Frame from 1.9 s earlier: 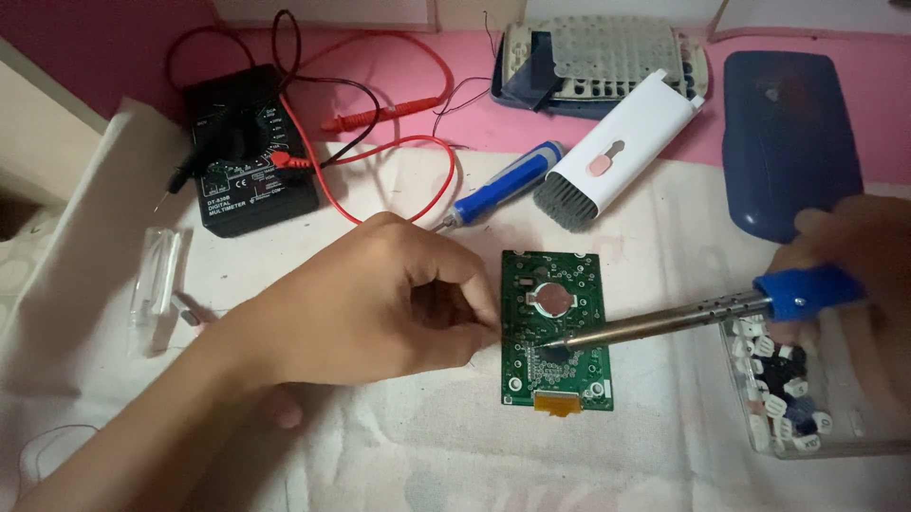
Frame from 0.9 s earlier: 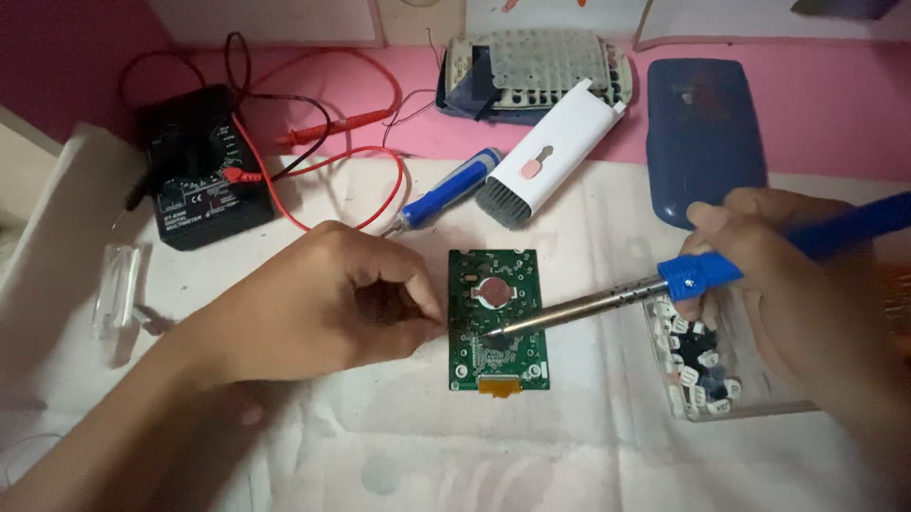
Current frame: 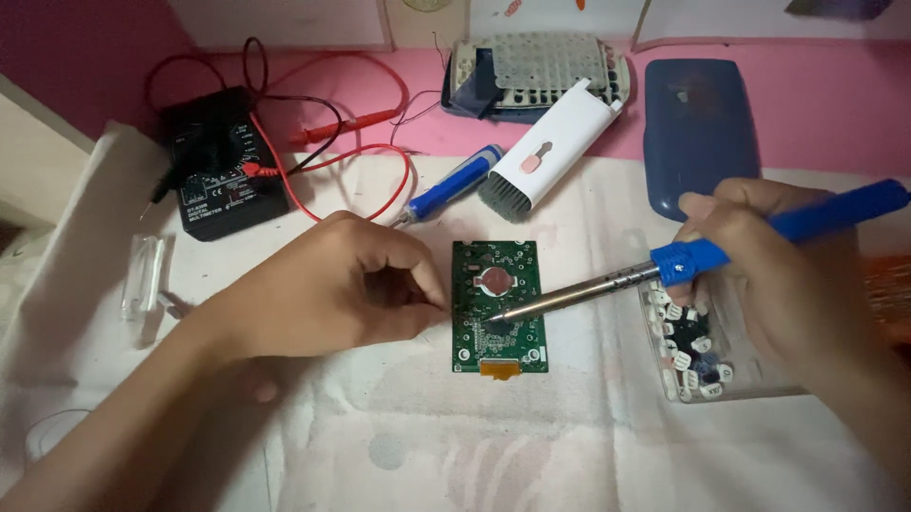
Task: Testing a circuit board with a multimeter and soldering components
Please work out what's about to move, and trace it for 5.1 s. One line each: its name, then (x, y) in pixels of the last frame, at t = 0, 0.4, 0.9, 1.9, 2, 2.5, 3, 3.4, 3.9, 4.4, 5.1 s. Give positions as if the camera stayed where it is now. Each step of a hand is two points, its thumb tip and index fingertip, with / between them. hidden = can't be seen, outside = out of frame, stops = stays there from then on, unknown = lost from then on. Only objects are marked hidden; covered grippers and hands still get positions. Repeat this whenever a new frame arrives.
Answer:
right hand: (680, 198)/(701, 263) (683, 198)/(724, 256) (687, 195)/(709, 262) (688, 199)/(708, 263) (686, 198)/(707, 261) (687, 197)/(697, 256) (688, 202)/(706, 246) (688, 197)/(693, 248) (684, 197)/(699, 256) (683, 197)/(691, 259) (679, 197)/(691, 257)

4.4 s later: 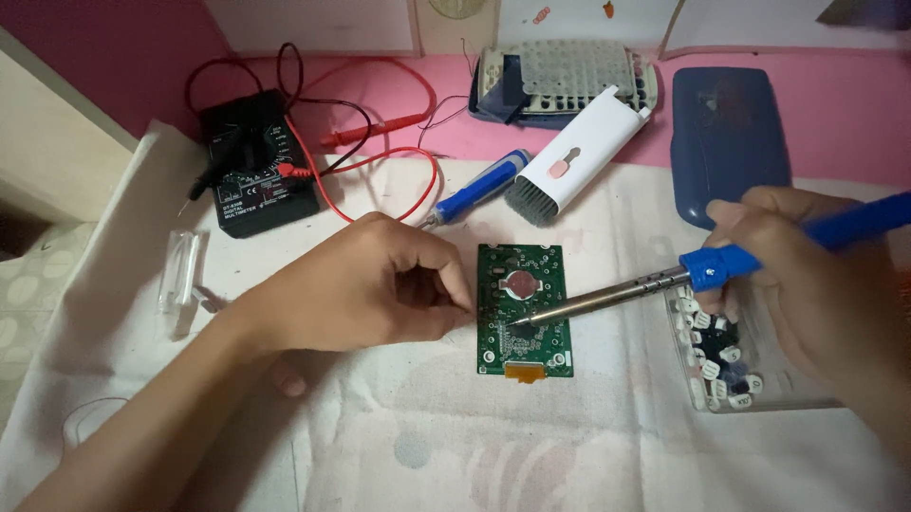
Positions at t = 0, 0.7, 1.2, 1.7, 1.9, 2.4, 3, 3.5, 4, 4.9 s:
right hand: (711, 206)/(719, 269) (707, 207)/(719, 267) (713, 206)/(720, 251) (711, 206)/(725, 259) (711, 205)/(719, 263) (718, 206)/(734, 260) (712, 208)/(725, 258) (710, 205)/(723, 263) (704, 207)/(727, 265) (705, 206)/(739, 263)

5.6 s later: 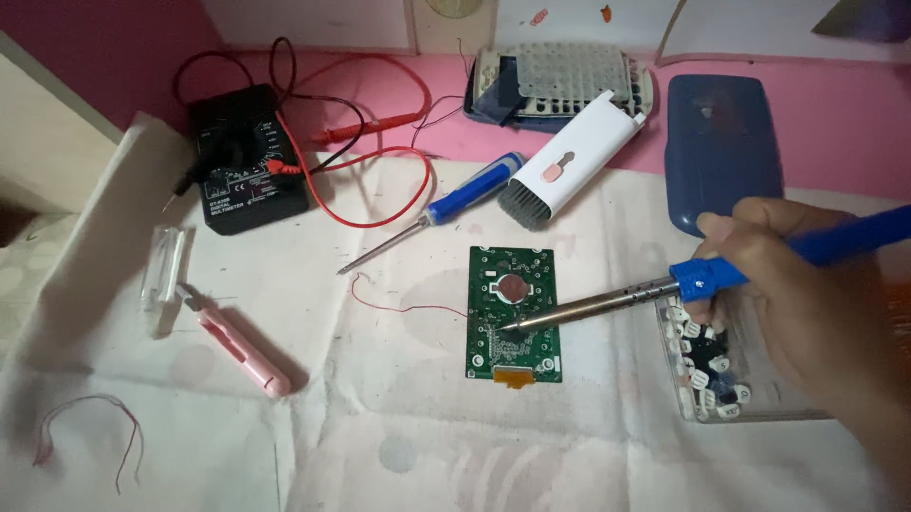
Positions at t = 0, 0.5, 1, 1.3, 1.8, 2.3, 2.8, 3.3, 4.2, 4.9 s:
blue-handled soldering iron: (685, 282) (687, 285) (699, 290) (716, 293) (715, 289) (718, 288) (708, 291) (684, 291) (701, 287) (704, 281)
right hand: (701, 216)/(719, 282) (704, 219)/(724, 282) (726, 229)/(750, 276) (764, 257)/(760, 277) (752, 266)/(742, 253) (752, 256)/(749, 268) (758, 246)/(750, 254) (706, 226)/(731, 288) (736, 229)/(725, 264) (730, 246)/(717, 299)

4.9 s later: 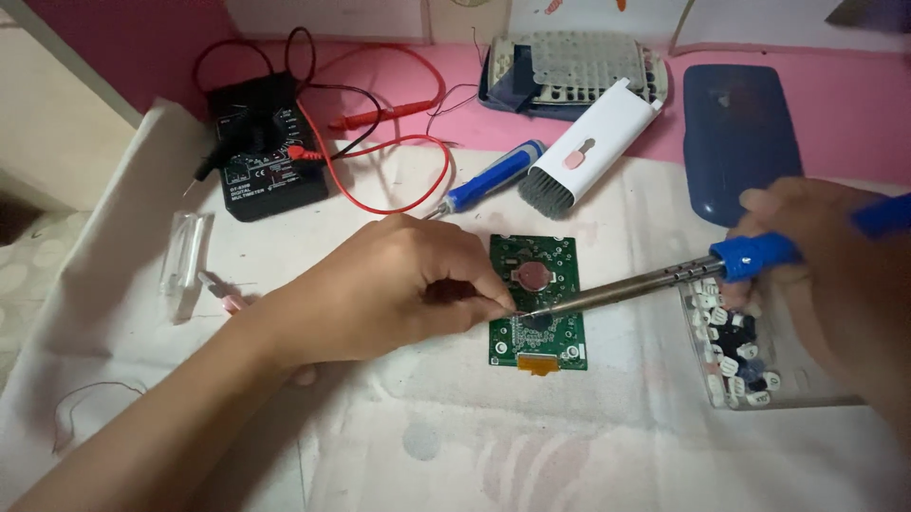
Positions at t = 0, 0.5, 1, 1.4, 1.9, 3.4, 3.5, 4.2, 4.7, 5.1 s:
blue-handled soldering iron: (725, 260) (749, 278) (897, 214) (852, 246) (799, 250) (749, 222) (750, 223) (815, 192) (786, 202) (761, 213)
thin red wire: hidden (519, 277) (656, 306) (644, 320) (628, 328) (635, 349) (636, 350) (632, 314) (616, 302) (626, 309)
left hand: (498, 312)/(509, 315) (522, 285)/(519, 294) (624, 336)/(618, 342) (617, 351)/(606, 367) (588, 365)/(597, 374) (608, 368)/(614, 388) (617, 362)/(611, 381) (557, 347)/(543, 343) (529, 329)/(510, 331) (556, 352)/(572, 292)
right hand: (751, 223)/(738, 278) (808, 225)/(785, 262) (783, 333)/(791, 284) (666, 339)/(824, 412) (635, 330)/(794, 388) (655, 327)/(680, 325) (652, 323)/(682, 326) (728, 270)/(714, 281) (722, 261)/(705, 262) (699, 271)/(691, 256)

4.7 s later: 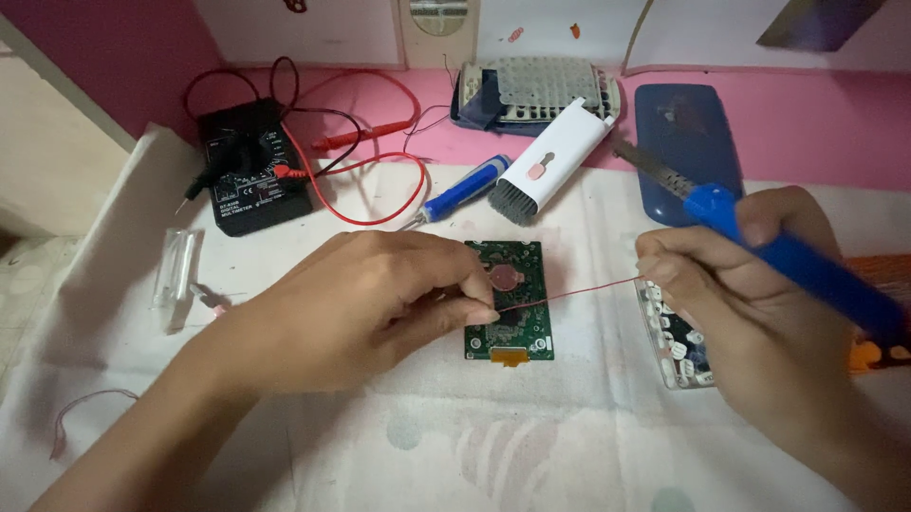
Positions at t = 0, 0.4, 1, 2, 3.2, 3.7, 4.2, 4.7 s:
blue-handled soldering iron: (706, 203) (688, 213) (678, 217) (732, 190) (684, 249) (683, 256) (681, 262) (678, 265)
left hand: (488, 317)/(473, 322) (512, 337)/(526, 285) (544, 299)/(553, 298) (458, 261)/(473, 264) (456, 291)/(444, 302) (459, 297)/(443, 306) (456, 301)/(448, 306) (450, 305)/(434, 312)
right hand: (658, 256)/(646, 258) (640, 266)/(635, 253) (620, 274)/(674, 265) (825, 198)/(754, 118) (706, 237)/(704, 218) (704, 254)/(705, 214) (707, 257)/(693, 233) (707, 263)/(690, 229)

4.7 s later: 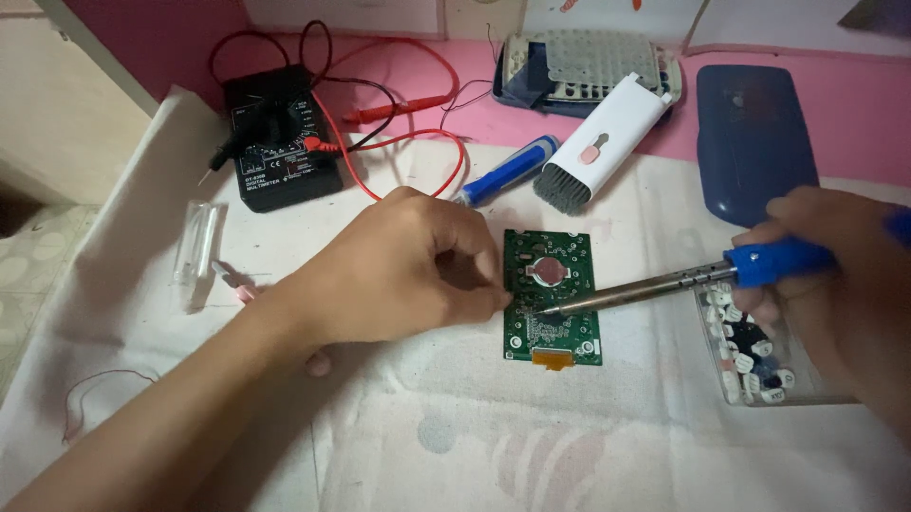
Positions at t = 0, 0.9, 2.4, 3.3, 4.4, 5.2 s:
blue-handled soldering iron: (739, 266) (738, 268) (737, 269) (736, 270) (738, 277) (754, 320)
right hand: (773, 266)/(756, 227) (769, 256)/(746, 242) (770, 227)/(753, 249) (755, 231)/(749, 254) (765, 280)/(749, 256) (778, 264)/(766, 323)

